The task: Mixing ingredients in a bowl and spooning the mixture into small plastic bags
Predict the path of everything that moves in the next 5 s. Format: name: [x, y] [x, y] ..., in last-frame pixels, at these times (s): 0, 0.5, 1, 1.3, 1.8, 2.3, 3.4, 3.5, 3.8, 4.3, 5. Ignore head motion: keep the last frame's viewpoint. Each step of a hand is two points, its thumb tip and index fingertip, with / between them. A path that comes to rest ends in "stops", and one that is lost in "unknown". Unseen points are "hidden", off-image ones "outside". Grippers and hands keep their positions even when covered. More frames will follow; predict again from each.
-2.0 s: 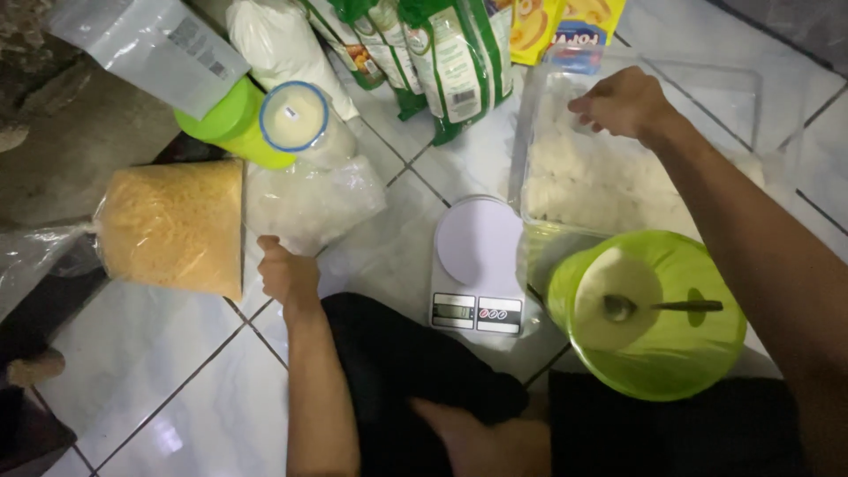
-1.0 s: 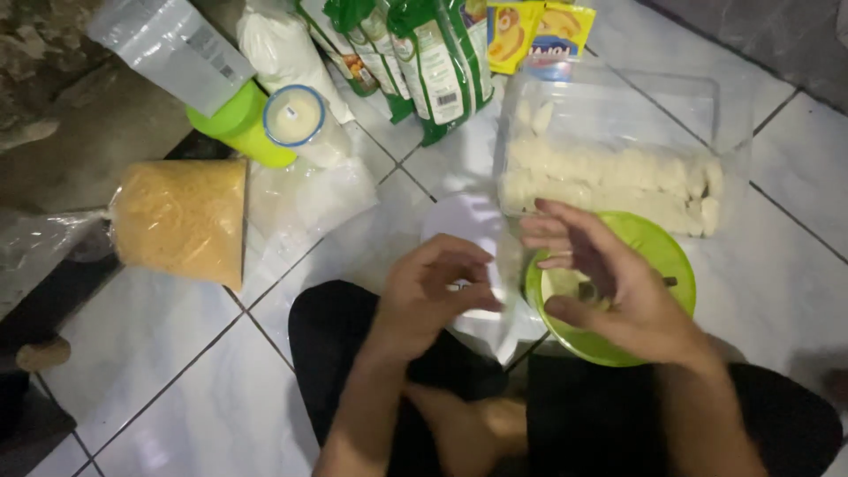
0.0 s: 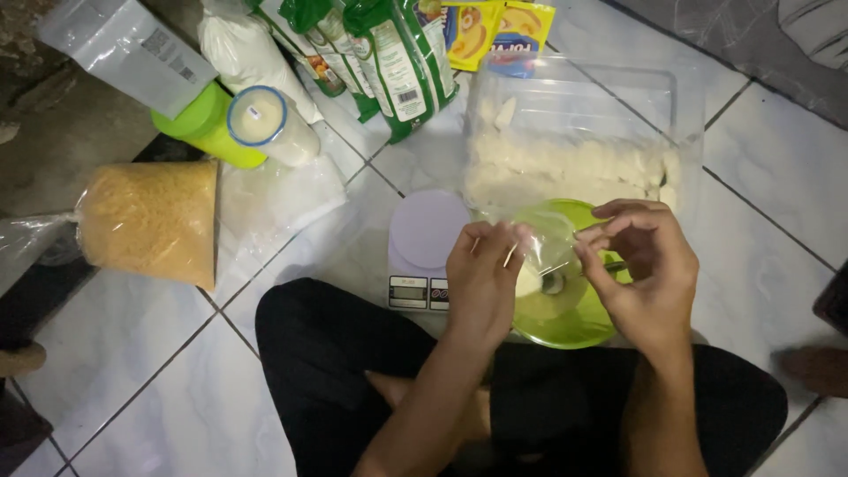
metal spoon: [583, 274] [583, 274] [583, 274] [583, 274] [583, 274] [555, 279] [556, 283] [562, 285] [608, 277] [610, 262] [601, 239]
small clear plastic bag: [541, 246] [552, 264] [545, 264] [544, 265] [475, 257] [468, 261] [478, 265] [478, 267] [488, 271] [518, 276] [506, 279]
left hand: [507, 226]/[492, 237] [580, 337]/[543, 217] [536, 282]/[535, 241] [534, 284]/[534, 242] [501, 261]/[485, 234] [503, 261]/[487, 231] [491, 279]/[486, 239] [494, 282]/[489, 244] [499, 287]/[496, 246] [520, 294]/[515, 252] [530, 292]/[524, 259]
right hand: [581, 244]/[610, 230] [581, 254]/[608, 257] [556, 278]/[563, 270] [553, 278]/[564, 261] [572, 263]/[572, 245] [584, 280]/[580, 292] [600, 298]/[574, 289] [609, 297]/[583, 287] [664, 292]/[637, 282] [668, 262]/[646, 260] [688, 267]/[652, 225]

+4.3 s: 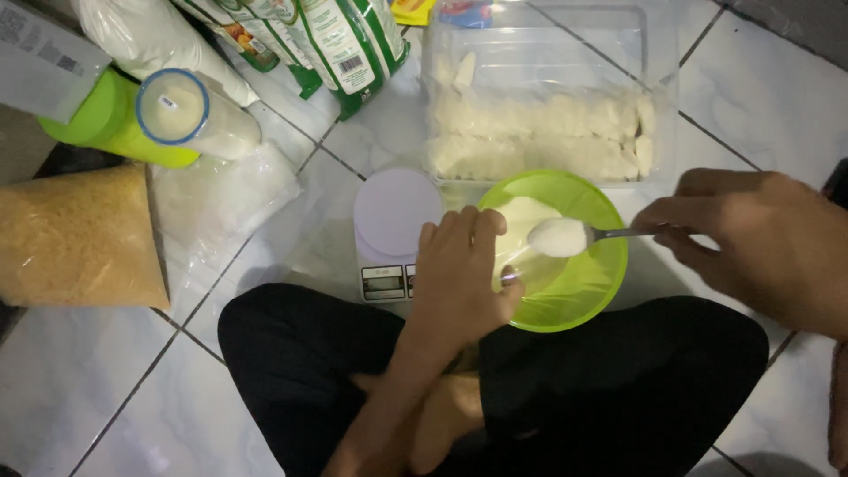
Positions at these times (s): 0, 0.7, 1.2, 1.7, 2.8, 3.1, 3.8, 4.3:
metal spoon: [599, 235] [591, 217] [558, 234] [534, 241] [626, 231] [652, 229] [616, 231] [577, 221]
small clear plastic bag: [502, 262] [491, 270] [470, 266] [466, 268] [479, 254] [494, 259] [502, 257] [530, 257]
left hand: [507, 280]/[496, 236] [518, 281]/[508, 247] [497, 272]/[492, 240] [488, 298]/[494, 240] [475, 280]/[481, 237] [488, 286]/[497, 241] [491, 284]/[505, 225] [529, 283]/[533, 215]
right hand: [661, 229]/[637, 229] [688, 240]/[647, 197] [584, 236]/[579, 246] [546, 248]/[554, 260] [693, 233]/[660, 225] [729, 222]/[695, 215] [687, 217]/[652, 218] [660, 226]/[620, 197]

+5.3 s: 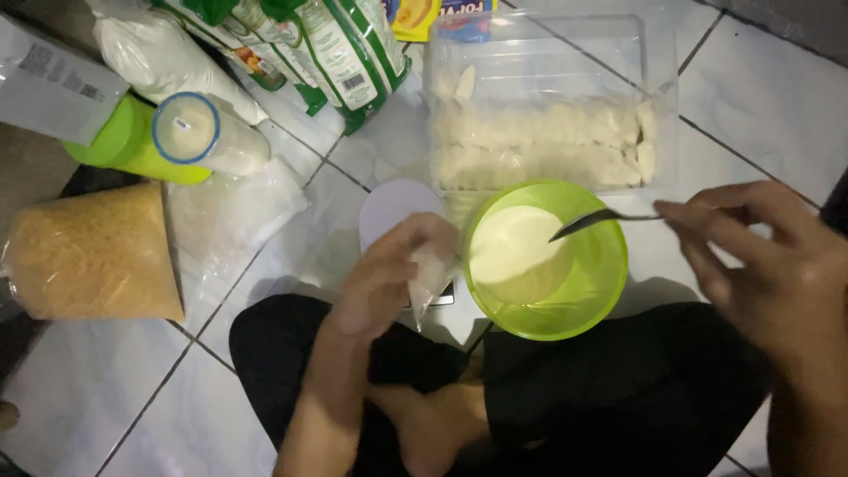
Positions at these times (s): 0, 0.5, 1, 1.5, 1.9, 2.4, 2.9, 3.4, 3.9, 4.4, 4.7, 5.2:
metal spoon: [615, 216] [581, 242] [572, 243] [567, 246] [568, 251] [565, 253] [529, 263] stops
small clear plastic bag: [428, 278] [411, 239] [409, 229] [409, 229] [409, 229] [409, 229] [409, 229] [409, 229] [405, 227] [490, 281] [512, 297] [505, 245]
left hand: [417, 274]/[449, 240] [405, 229]/[389, 231] [358, 213]/[327, 200] [337, 216]/[310, 200] [338, 216]/[312, 203] [342, 212]/[322, 205] [339, 207]/[337, 212] [357, 214]/[347, 209] [383, 220]/[365, 200] [478, 309]/[475, 275] [524, 341]/[483, 228] [488, 276]/[481, 228]
right hand: [681, 213]/[659, 204] [635, 247]/[622, 236] [627, 242]/[613, 237] [621, 245]/[619, 235] [624, 254]/[620, 248] [630, 263]/[618, 253] [563, 258]/[563, 270] [545, 271]/[550, 243] [572, 265]/[577, 236] [511, 326]/[529, 196] [536, 298]/[542, 304] [547, 255]/[556, 243]

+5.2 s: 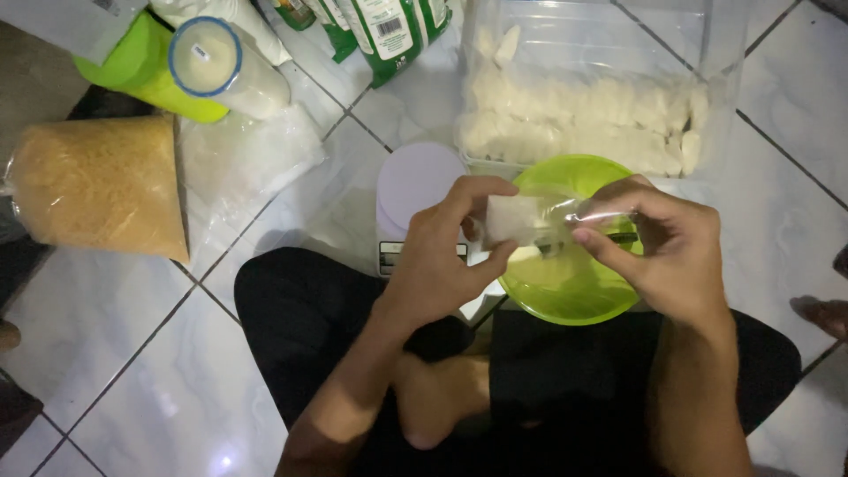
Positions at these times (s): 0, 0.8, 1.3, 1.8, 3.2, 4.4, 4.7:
metal spoon: [590, 241] [590, 241] [590, 241] [590, 241] [590, 241] [558, 244] [553, 240]
small clear plastic bag: [530, 219] [519, 219] [508, 236] [481, 216] [426, 201] stops
left hand: [510, 248]/[510, 195] [491, 247]/[498, 189] [520, 253]/[519, 218] [495, 213]/[484, 207] [375, 152]/[351, 142] [387, 203]/[387, 207] [392, 202]/[386, 205]
right hand: [575, 233]/[586, 222] [559, 223]/[570, 212] [526, 242]/[539, 242] [606, 243]/[627, 187] [596, 237]/[595, 219] [596, 239]/[600, 256] [601, 240]/[596, 243]

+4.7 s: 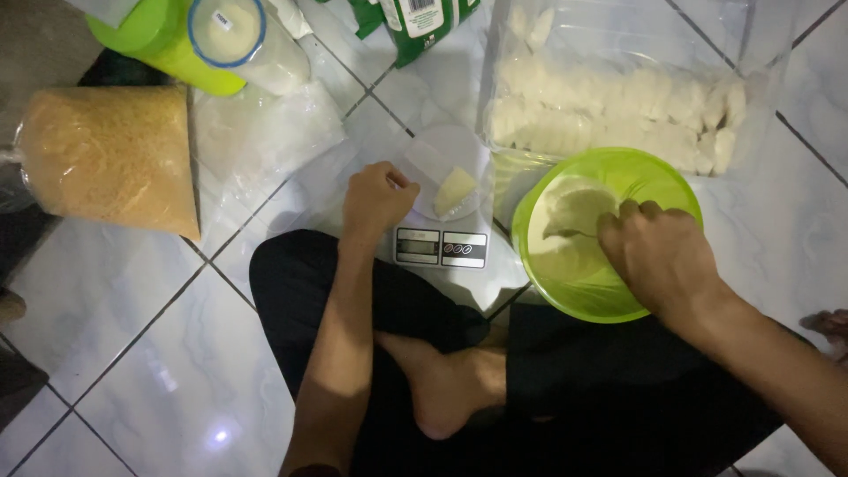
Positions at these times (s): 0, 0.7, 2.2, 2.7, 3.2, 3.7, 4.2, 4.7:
metal spoon: [583, 235] [594, 237] hidden [711, 165] [698, 164] [664, 168] [670, 191] [675, 187]
small clear plastic bag: [449, 188] [449, 186] [576, 242] [543, 216] [441, 163] [452, 171] stops
left hand: [413, 188]/[407, 190] [422, 184]/[420, 184] [566, 223]/[558, 223] [519, 193]/[524, 196] [428, 152]/[430, 151] [414, 154]/[407, 142] [393, 144]/[385, 138] [391, 145]/[385, 138]
right hand: [628, 236]/[623, 239] [647, 247]/[635, 236] unknown

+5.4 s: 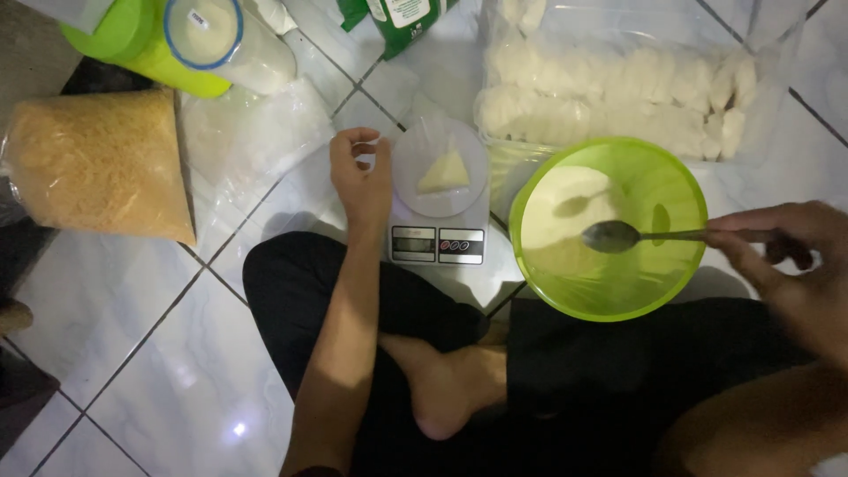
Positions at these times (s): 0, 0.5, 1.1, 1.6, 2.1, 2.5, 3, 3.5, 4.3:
metal spoon: [656, 236] [617, 216] [590, 203] [557, 188] stops
small clear plastic bag: [444, 167] [444, 167] [444, 167] [446, 166] [425, 149] [431, 146] [545, 13] [560, 21] [553, 13]
left hand: [383, 141]/[374, 135] [377, 137]/[369, 132] [355, 128]/[355, 131] [362, 127]/[359, 128] [435, 152]/[420, 115] [439, 153]/[429, 126] [404, 130]/[393, 112] [401, 135]/[386, 114] [405, 128]/[385, 110]
right hand: [715, 233]/[720, 220] [655, 229]/[651, 196] [466, 170]/[468, 152] [448, 113]/[453, 127] [418, 129]/[418, 124] [441, 147]/[439, 81] outside [577, 18]/[597, 12] [563, 15]/[563, 10]

